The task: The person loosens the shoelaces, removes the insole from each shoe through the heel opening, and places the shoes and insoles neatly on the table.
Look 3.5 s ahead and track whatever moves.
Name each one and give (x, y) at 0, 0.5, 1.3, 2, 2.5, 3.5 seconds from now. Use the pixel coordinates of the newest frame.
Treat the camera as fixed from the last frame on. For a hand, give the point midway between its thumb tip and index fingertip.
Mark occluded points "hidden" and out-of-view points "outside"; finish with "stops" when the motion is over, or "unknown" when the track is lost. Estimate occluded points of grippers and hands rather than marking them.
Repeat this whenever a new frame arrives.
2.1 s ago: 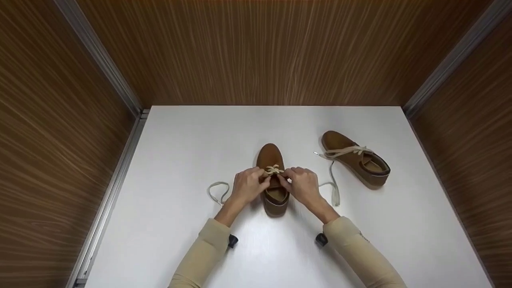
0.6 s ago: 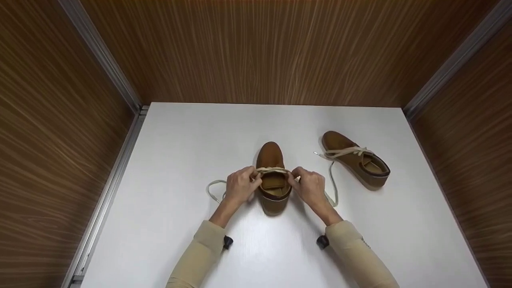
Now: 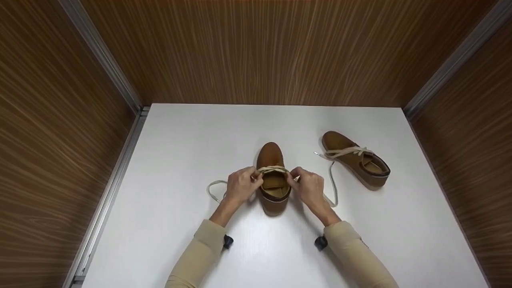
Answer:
left hand: (263, 175) (268, 173) (272, 170) (269, 174) (269, 176) (275, 179)
right hand: (295, 173) (290, 174) (289, 177) (290, 173) (289, 170) (283, 165)

